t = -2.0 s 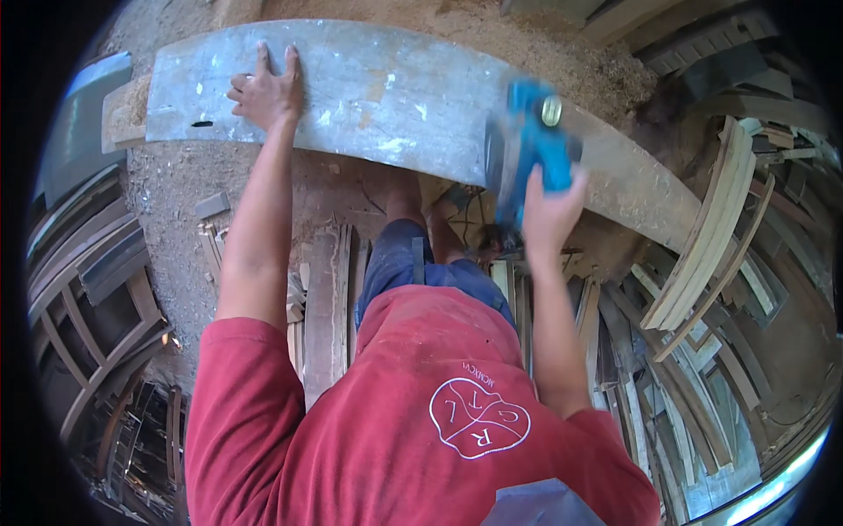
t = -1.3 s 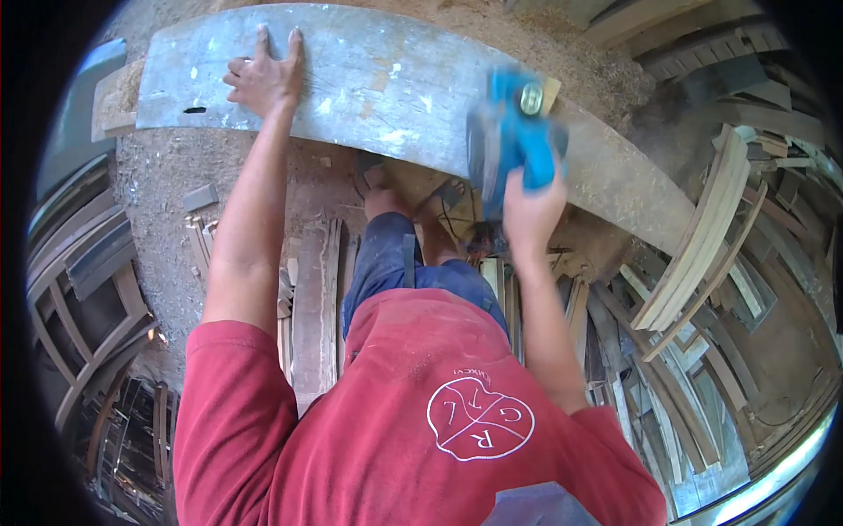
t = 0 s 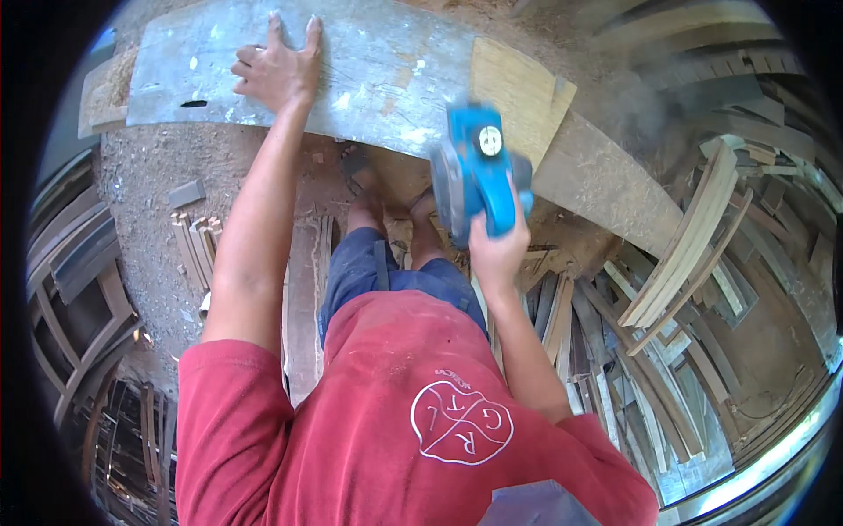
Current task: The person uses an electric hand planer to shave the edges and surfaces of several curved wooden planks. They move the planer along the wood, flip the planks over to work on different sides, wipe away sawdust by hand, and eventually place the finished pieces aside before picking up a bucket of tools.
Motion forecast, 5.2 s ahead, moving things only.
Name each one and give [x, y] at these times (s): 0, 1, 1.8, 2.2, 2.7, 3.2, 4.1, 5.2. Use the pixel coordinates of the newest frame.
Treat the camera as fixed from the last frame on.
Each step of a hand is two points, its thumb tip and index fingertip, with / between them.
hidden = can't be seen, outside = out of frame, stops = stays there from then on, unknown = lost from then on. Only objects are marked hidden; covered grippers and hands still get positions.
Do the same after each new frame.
blue electric hand planer: [479, 174] [417, 13] [391, 26] [384, 126] [350, 124] [300, 14] [281, 19] [227, 103]
wide curved wooden plank with a slot hole: [358, 68] [345, 54] [313, 50] [310, 51] [304, 56] [305, 49] [254, 53] [228, 44]
left hand: [320, 23]/[274, 17] [320, 12]/[282, 6] [266, 19]/[245, 8] [181, 40]/[163, 40] [182, 37]/[160, 39] [185, 33]/[162, 35] [188, 31]/[168, 33] [160, 57]/[145, 51]
right hand: [485, 216]/[510, 176] outside [401, 11]/outside [392, 168]/[416, 124] [357, 158]/[381, 111] outside [292, 1]/outside [231, 136]/[246, 86]

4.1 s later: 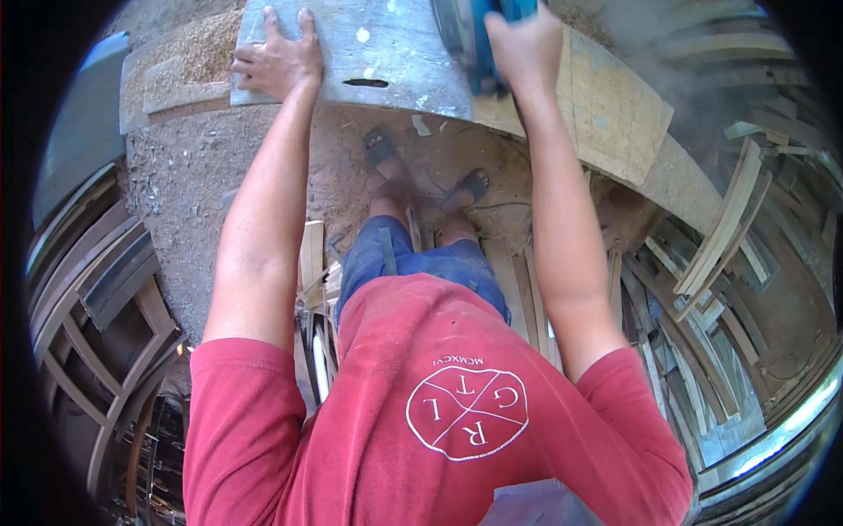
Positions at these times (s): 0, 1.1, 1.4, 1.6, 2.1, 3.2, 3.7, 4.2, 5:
blue electric hand planer: [477, 29] [397, 96] hidden [348, 52] hidden [224, 79] hidden [195, 79] [120, 84]
wide curved wooden plank with a slot hole: [461, 59] [445, 43] [454, 44] [450, 41] [432, 41] [378, 27] [369, 23] [351, 32] [351, 32]
left hand: [307, 12]/[266, 12] [256, 40]/[226, 34] [256, 30]/[221, 29] [251, 37]/[217, 37] [251, 37]/[224, 39] [246, 68]/[234, 60] [250, 68]/[241, 56] [171, 143]/[162, 137] [180, 184]/[167, 179]
right hand: [499, 18]/[505, 9] [437, 140]/[457, 92] outside [414, 92]/[437, 48] outside [313, 114]/[331, 62] outside [277, 111]/[296, 62] [230, 76]/[266, 33]

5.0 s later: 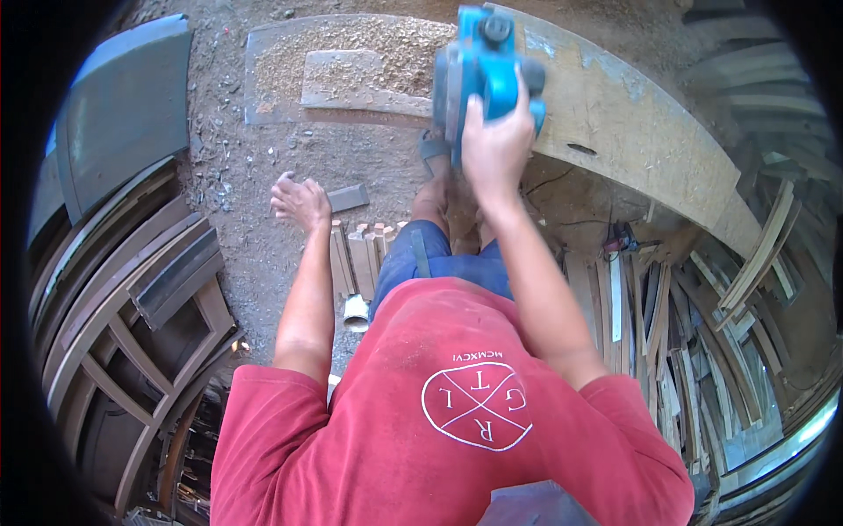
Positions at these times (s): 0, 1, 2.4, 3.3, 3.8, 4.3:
blue electric hand planer: [485, 79] [605, 272] [726, 224] [734, 224] stops
wide curved wooden plank with a slot hole: [616, 125] [677, 175] [670, 160] [647, 183] [716, 230] [697, 233]
left hand: [305, 183]/[288, 175] [515, 120]/[508, 105] [563, 254]/[557, 256] [624, 219]/[614, 211] [636, 213]/[626, 203] [609, 229]/[600, 216]
right hand: [477, 99]/[518, 70] [597, 288]/[609, 270] [724, 221]/[732, 206] [673, 224]/[690, 206] [725, 245]/[737, 237] [710, 250]/[719, 235]

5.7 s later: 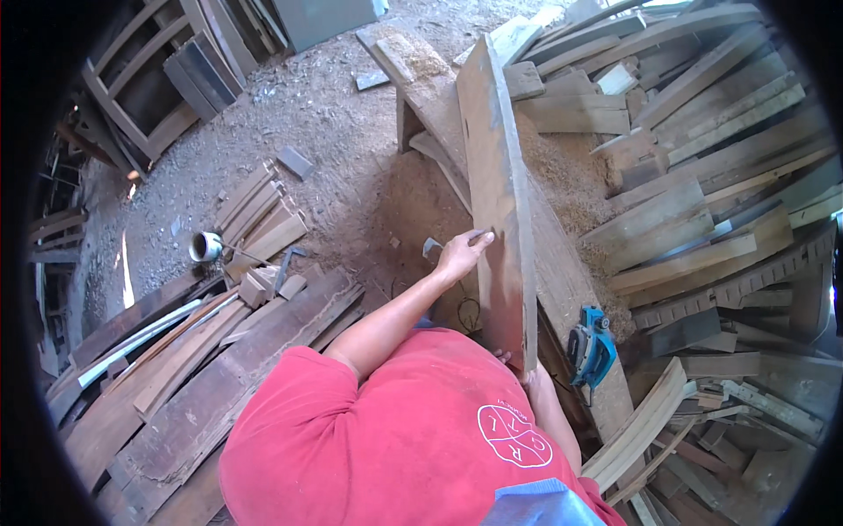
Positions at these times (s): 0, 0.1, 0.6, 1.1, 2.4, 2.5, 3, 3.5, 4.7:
wide curved wooden plank with a slot hole: [498, 197] [496, 195] [504, 182] [514, 194] [491, 180] [491, 180] [483, 196] [499, 202] [595, 411]
left hand: [492, 234]/[482, 230] [490, 229]/[479, 225] [515, 222]/[501, 212] [480, 236]/[474, 232] [500, 226]/[490, 225] [500, 225]/[491, 225] [468, 179]/[456, 186] [444, 192]/[456, 193] [589, 362]/[582, 352]
right hand: [515, 339]/[507, 345] [518, 342]/[509, 347] [517, 314]/[545, 302] [523, 308]/[535, 296] [509, 320]/[528, 290] [508, 319]/[527, 290] [498, 317]/[523, 294] [562, 337]/[556, 331] [514, 475]/[503, 468]

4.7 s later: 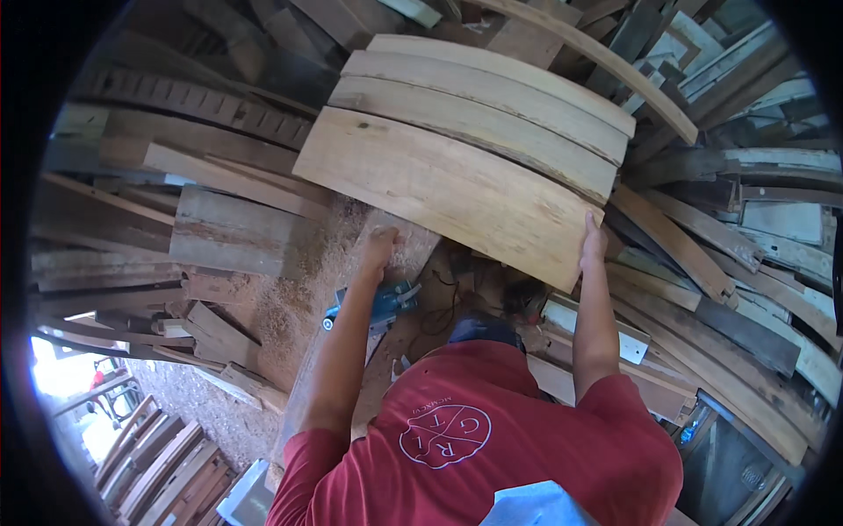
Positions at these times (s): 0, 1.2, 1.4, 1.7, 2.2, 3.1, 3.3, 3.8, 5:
wide curved wooden plank with a slot hole: [450, 191] [438, 198] [437, 203] [439, 202] [435, 196] [425, 185] [422, 182] [435, 189] [439, 183]
left hand: [398, 229]/[397, 231] [393, 228]/[399, 223] [388, 230]/[394, 226] [390, 225]/[396, 223] [390, 222]/[396, 227] [366, 259]/[363, 255] [369, 251]/[368, 245] [368, 257]/[373, 257] [375, 249]/[380, 251]
right hand: [588, 213]/[584, 221] [591, 204]/[584, 208] [588, 203]/[582, 205] [586, 203]/[582, 206] [589, 196]/[600, 197] unknown

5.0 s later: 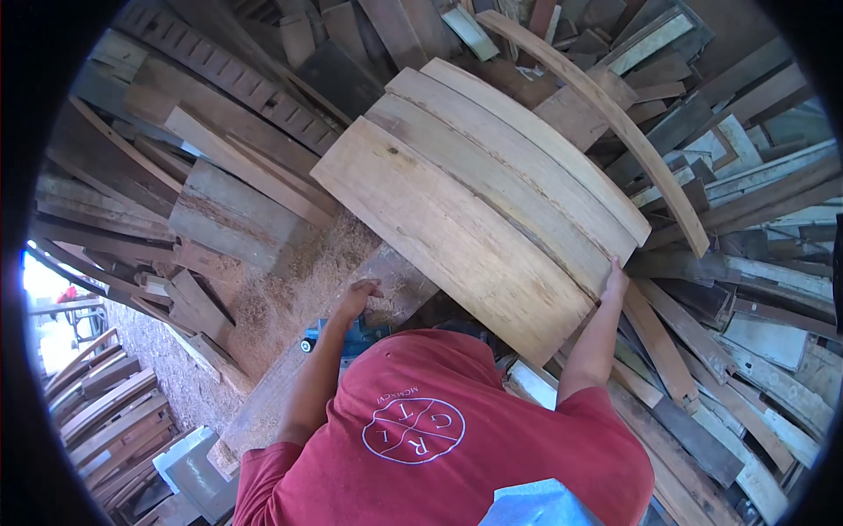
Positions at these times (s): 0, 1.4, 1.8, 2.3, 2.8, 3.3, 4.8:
blue electric hand planer: [353, 339] [353, 339] [353, 339] [347, 336] [322, 354] [319, 378] hidden
wide curved wooden plank with a slot hole: [454, 237] [432, 219] [440, 221] [412, 271] [412, 271] [412, 271] hidden
left hand: [375, 283]/[380, 283] [408, 256]/[410, 251] [350, 279]/[358, 272] [301, 361]/[305, 349] [350, 368]/[344, 344] [291, 404]/[289, 398] [484, 506]/[490, 503]
right hand: [611, 254]/[616, 263] [467, 246]/[489, 216] [533, 302]/[565, 294] [377, 345]/[375, 331] [335, 362]/[331, 351] [316, 365]/[314, 360] [281, 436]/[267, 428]

